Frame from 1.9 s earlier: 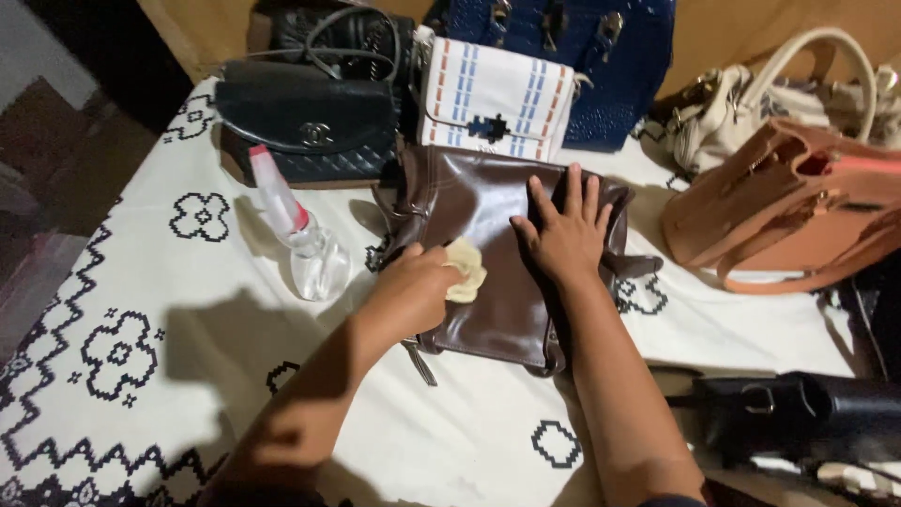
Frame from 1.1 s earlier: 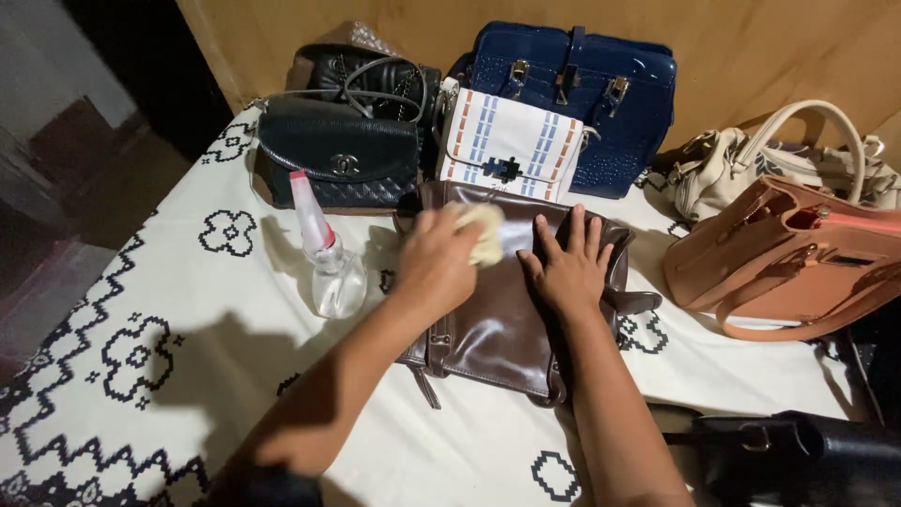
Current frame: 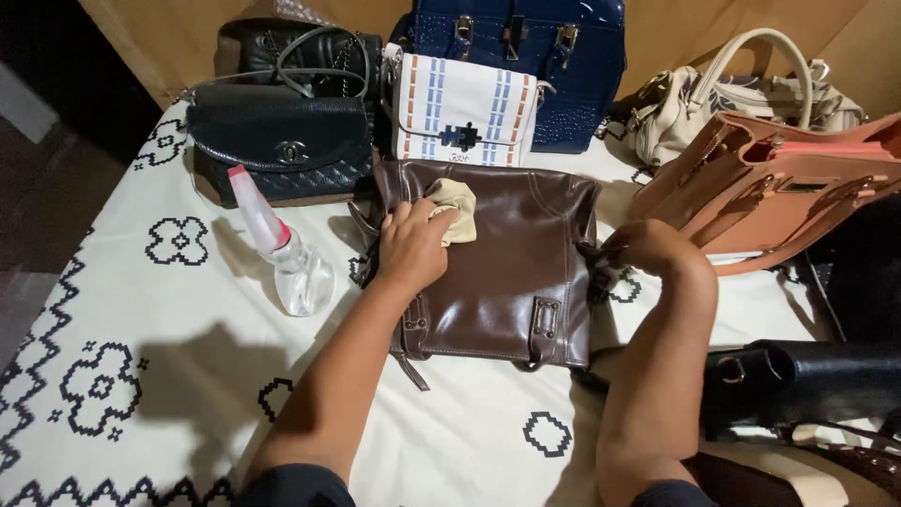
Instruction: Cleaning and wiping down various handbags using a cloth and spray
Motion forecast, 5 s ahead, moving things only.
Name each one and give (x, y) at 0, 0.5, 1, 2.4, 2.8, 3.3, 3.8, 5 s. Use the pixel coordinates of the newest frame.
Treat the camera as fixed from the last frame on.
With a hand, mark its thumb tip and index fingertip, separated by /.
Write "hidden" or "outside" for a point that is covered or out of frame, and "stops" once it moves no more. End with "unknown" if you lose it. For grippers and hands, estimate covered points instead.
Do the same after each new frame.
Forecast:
brown leather handbag: (490, 263) (490, 258) (492, 260) (566, 171) (534, 188) (469, 175) (543, 202) (533, 247)
pale yellow cloth: (453, 210) (454, 212) (445, 206) (458, 162) (455, 159) (376, 125) (458, 157) (481, 228)
left hand: (436, 241)/(458, 213) (436, 243)/(458, 218) (430, 237)/(452, 213) (468, 232)/(445, 190) (428, 200)/(435, 186) (337, 148)/(359, 151) (428, 194)/(442, 191) (472, 266)/(468, 253)
right hand: (608, 265)/(607, 243) (599, 233)/(607, 222) (615, 209)/(613, 205) (672, 78)/(694, 87) (648, 121)/(665, 129) (780, 138)/(793, 108) (555, 199)/(638, 169) (569, 235)/(589, 222)

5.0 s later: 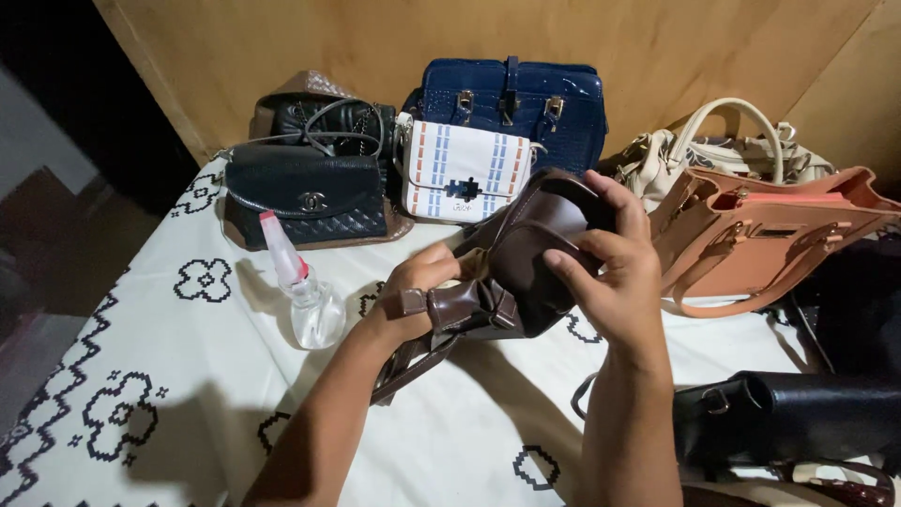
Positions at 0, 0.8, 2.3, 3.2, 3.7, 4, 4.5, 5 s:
brown leather handbag: (514, 268) (577, 212) (535, 223) (606, 210) (620, 235) (633, 230) (498, 297) (490, 288)
pale yellow cloth: (476, 259) (430, 220) (439, 205) (365, 218) (450, 307) (444, 320) (430, 293) (408, 301)
left hand: (468, 292)/(465, 281) (434, 247)/(418, 224) (435, 219)/(431, 195) (347, 223)/(349, 201) (485, 279)/(465, 233) (462, 274)/(463, 258) (429, 245)/(435, 253) (414, 249)/(391, 243)
right hand: (547, 261)/(565, 250) (666, 212)/(690, 219) (577, 210)/(595, 217) (727, 211)/(720, 225) (775, 234)/(763, 240) (851, 250)/(842, 232) (573, 239)/(587, 203) (543, 303)/(547, 253)

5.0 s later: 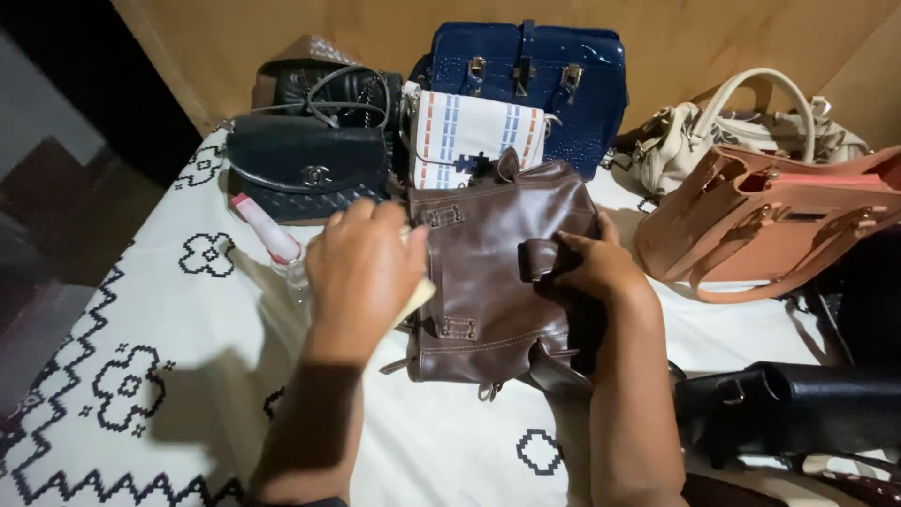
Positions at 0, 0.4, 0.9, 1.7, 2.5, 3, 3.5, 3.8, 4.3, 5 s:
brown leather handbag: (500, 275) (518, 292) (519, 308) (521, 300) (515, 295) stops
pale yellow cloth: (415, 289) (503, 232) (561, 199) (504, 252) (530, 251) (546, 251) (572, 266) (534, 266) (486, 297) (457, 224)
left hand: (423, 234)/(399, 227) (517, 198)/(493, 182) (543, 216)/(547, 194) (500, 238)/(508, 215) (515, 261)/(514, 255) (529, 265)/(548, 258) (553, 280)/(583, 278) (517, 278)/(524, 263) (487, 289)/(495, 277) (453, 235)/(452, 230)
right hand: (555, 291)/(560, 239) (590, 244)/(591, 219) (576, 267)/(565, 257) (590, 262)/(583, 221) (599, 262)/(575, 214) (599, 262)/(575, 214) (593, 263)/(575, 216) (597, 262)/(571, 219) stops

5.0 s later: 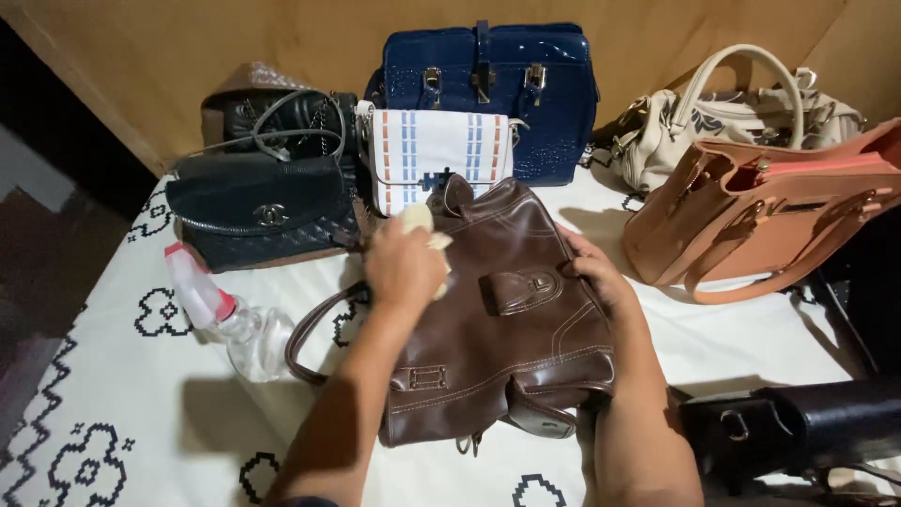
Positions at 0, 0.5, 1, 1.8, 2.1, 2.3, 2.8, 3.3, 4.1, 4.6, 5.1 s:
brown leather handbag: (493, 310) (487, 313) (486, 311) (492, 313) (488, 313) (488, 318) (481, 312) (480, 324) stops
pale yellow cloth: (425, 239) (389, 249) (383, 249) (492, 278) (511, 296) (480, 290) (555, 227) (530, 224) (485, 213) (507, 230) (448, 229)
left hand: (421, 253)/(421, 247) (392, 262)/(384, 256) (388, 270)/(385, 257) (480, 299)/(498, 267) (492, 322)/(525, 306) (488, 291)/(510, 253) (536, 242)/(558, 235) (518, 249)/(528, 231) (485, 231)/(481, 222) (496, 259)/(484, 240) (429, 243)/(450, 228)

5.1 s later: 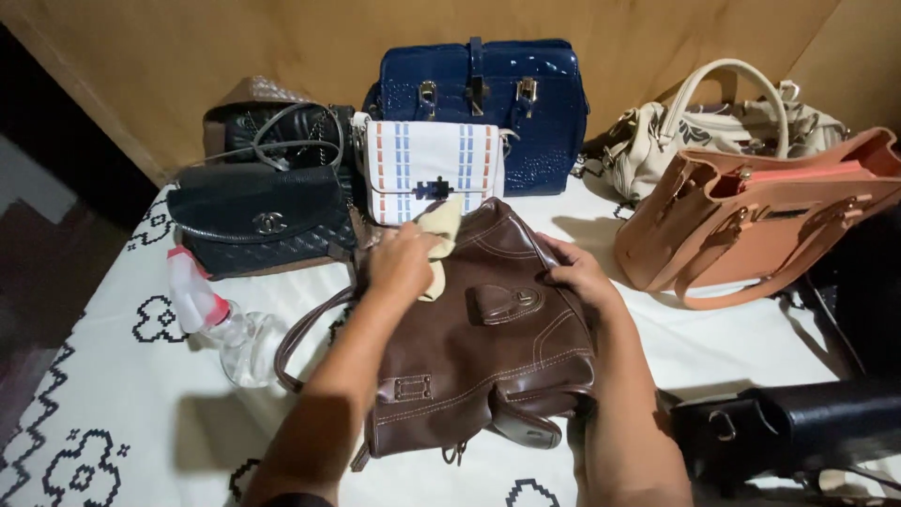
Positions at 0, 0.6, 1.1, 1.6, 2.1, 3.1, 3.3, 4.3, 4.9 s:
brown leather handbag: (476, 327) (474, 328) (472, 334) (473, 332) (474, 328) (480, 342) (439, 345) (446, 366) (446, 356)
pale yellow cloth: (438, 239) (404, 265) (511, 248) (369, 296) (372, 296) (438, 285) (393, 260) (440, 238) (500, 402)
left hand: (419, 253)/(440, 239) (398, 262)/(397, 253) (492, 261)/(521, 245) (376, 270)/(363, 265) (368, 292)/(376, 286) (441, 289)/(444, 262) (382, 261)/(398, 225) (421, 245)/(445, 226) (447, 426)/(475, 429)
right hand: (552, 274)/(536, 237) (551, 275)/(537, 241) (550, 275)/(538, 249) (549, 276)/(534, 252) (546, 276)/(532, 253) (518, 241)/(496, 211) (489, 251)/(481, 212) (452, 255)/(458, 248) (453, 253)/(457, 237)

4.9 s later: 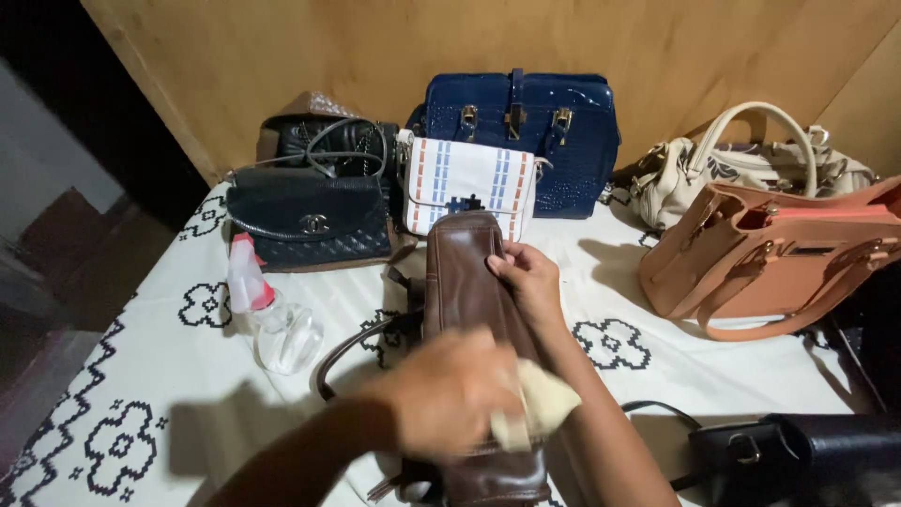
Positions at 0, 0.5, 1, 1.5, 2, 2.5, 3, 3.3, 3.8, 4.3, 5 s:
brown leather handbag: (476, 359) (488, 366) (497, 375) (499, 355) (506, 379) (502, 362) (509, 370) (507, 374) (513, 373) (511, 361) (542, 368)
pale yellow cloth: (535, 401) (457, 240) (485, 309) (586, 395) (491, 266) (586, 376) (461, 196) (436, 240) (524, 315) (558, 342) (335, 332)
left hand: (483, 418)/(509, 424) (457, 271)/(477, 269) (466, 282)/(488, 263) (569, 456)/(589, 445) (470, 250)/(478, 246) (585, 474)/(587, 460) (457, 205)/(466, 195) (425, 243)/(429, 231) (552, 400)/(555, 390) (543, 352)/(545, 332) (449, 320)/(407, 319)
right hand: (493, 261)/(497, 247) (493, 260)/(489, 244) (504, 260)/(505, 243) (505, 261)/(502, 243) (509, 264)/(502, 246) (514, 255)/(502, 236) (510, 261)/(502, 235) (510, 266)/(505, 238) (517, 254)/(518, 226) (530, 252)/(525, 225) (612, 261)/(577, 250)

